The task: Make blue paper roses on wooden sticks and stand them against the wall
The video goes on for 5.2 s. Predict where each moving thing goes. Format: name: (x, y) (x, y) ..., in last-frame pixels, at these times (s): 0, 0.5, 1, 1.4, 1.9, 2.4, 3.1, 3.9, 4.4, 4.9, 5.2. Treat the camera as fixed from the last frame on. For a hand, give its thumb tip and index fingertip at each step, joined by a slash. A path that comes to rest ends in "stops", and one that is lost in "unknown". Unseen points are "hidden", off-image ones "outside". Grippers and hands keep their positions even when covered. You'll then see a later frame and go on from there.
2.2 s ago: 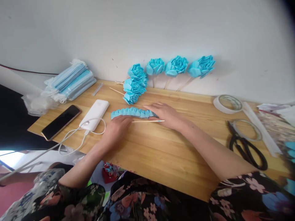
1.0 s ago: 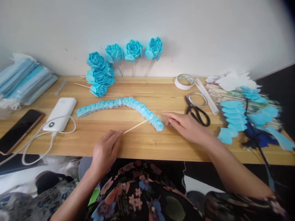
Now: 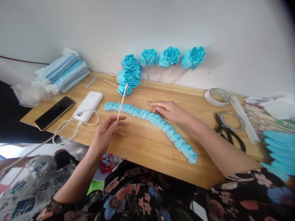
pleated blue paper petal strip: (154, 119) (154, 119) (156, 125) (173, 117) (172, 114) (170, 113) (173, 113) (181, 120) stops
thin wooden stick: (120, 109) (117, 115) (120, 117) (121, 117) (121, 118) (122, 118) (123, 118) (154, 150) (162, 155) (157, 150) (157, 150)
left hand: (119, 120)/(122, 119) (115, 128)/(116, 126) (115, 130)/(118, 128) (115, 130)/(118, 128) (117, 131)/(118, 128) (117, 131)/(118, 129) (116, 131)/(119, 129) (140, 149)/(145, 148) (150, 150)/(154, 148) (148, 145)/(151, 145) (147, 144)/(151, 145)
right hand: (156, 107)/(148, 105) (132, 103)/(129, 104) (135, 109)/(135, 111) (158, 93)/(159, 95) (174, 90)/(169, 89) (156, 89)/(154, 89) (167, 88)/(163, 88) (205, 165)/(198, 154) (176, 171)/(191, 152) (189, 177)/(188, 171) (188, 175)/(185, 170)

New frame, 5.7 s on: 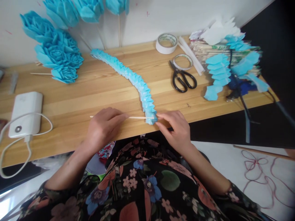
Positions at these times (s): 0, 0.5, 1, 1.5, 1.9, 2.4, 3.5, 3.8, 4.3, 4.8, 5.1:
thin wooden stick: (124, 117) (127, 111) (129, 114) (131, 112) (157, 99) (156, 101) (132, 128) stops
left hand: (123, 120)/(129, 118) (123, 114)/(128, 110) (126, 116)/(130, 113) (127, 114)/(132, 111) (151, 101)/(149, 103) (149, 102)/(149, 105) (134, 129)/(136, 131) (134, 130)/(135, 131) (134, 130)/(135, 131) (134, 131)/(136, 129) (133, 131)/(138, 126)
right hand: (157, 122)/(153, 118) (158, 125)/(159, 123) (148, 127)/(145, 124) (151, 130)/(149, 128) (151, 130)/(148, 128) (154, 133)/(151, 131) (156, 135)/(151, 130) stops

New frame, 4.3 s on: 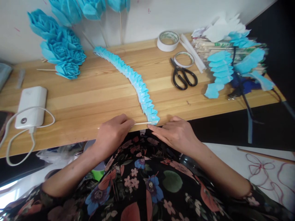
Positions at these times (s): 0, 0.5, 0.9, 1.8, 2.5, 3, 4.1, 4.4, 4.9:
right hand: (154, 131)/(150, 126) (154, 131)/(150, 126) (154, 131)/(149, 126) (162, 128)/(158, 125) (156, 124)/(157, 123) (158, 122)/(157, 123) (153, 123)/(152, 122) (154, 123)/(153, 123) (151, 124)/(150, 122)

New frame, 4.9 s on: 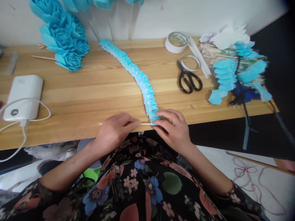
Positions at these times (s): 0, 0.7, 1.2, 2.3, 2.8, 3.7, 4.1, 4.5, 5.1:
thin wooden stick: (132, 124) (132, 123) (131, 121) (131, 117) (131, 115) (131, 112) stops
left hand: (134, 126)/(139, 123) (132, 125)/(136, 123) (129, 123)/(136, 120) (128, 119)/(135, 117) (129, 117)/(134, 115) (128, 113)/(134, 111) stops
right hand: (155, 125)/(154, 123) (153, 124)/(155, 121) (177, 86)/(172, 84) (152, 57)/(152, 62) (150, 59)/(151, 65) (150, 60)/(151, 67) (148, 60)/(151, 66) (149, 60)/(150, 64) (152, 111)/(149, 110)

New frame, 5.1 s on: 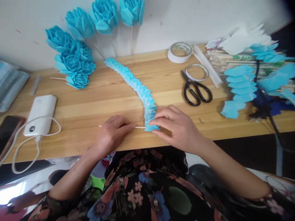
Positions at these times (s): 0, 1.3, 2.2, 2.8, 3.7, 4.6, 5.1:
thin wooden stick: (131, 127) (131, 126) (132, 125) (132, 122) (134, 116) (134, 115) (134, 113)
left hand: (130, 127)/(136, 125) (129, 125)/(134, 125) (127, 123)/(133, 123) (129, 124)/(134, 122) (128, 118)/(136, 116) (128, 116)/(135, 116) (128, 113)/(135, 112)
right hand: (153, 128)/(150, 127) (141, 68)/(140, 73) (145, 69)/(144, 75) stops

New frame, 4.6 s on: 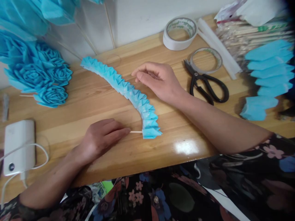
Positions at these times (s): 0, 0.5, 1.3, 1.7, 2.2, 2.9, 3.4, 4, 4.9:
pleated blue paper petal strip: (126, 90) (126, 88) (126, 89) (125, 87) (124, 86) (118, 85) stops
thin wooden stick: (129, 132) (129, 129) (129, 127) (127, 127) (126, 125) (126, 126) (125, 126) (123, 124) (121, 123)
left hand: (122, 135)/(130, 133) (121, 131)/(130, 127) (123, 130)/(128, 127) (121, 131)/(127, 127) (119, 130)/(127, 126) (123, 126)/(122, 129) (121, 129)/(126, 127) (117, 129)/(123, 126) (117, 126)/(122, 123)
right hand: (134, 73)/(135, 80) (133, 73)/(134, 80) (134, 74)/(135, 82) (134, 74)/(134, 82) (135, 75)/(133, 81) (145, 117)/(155, 123) (141, 119)/(155, 122) (135, 77)/(137, 89) (136, 78)/(137, 90)

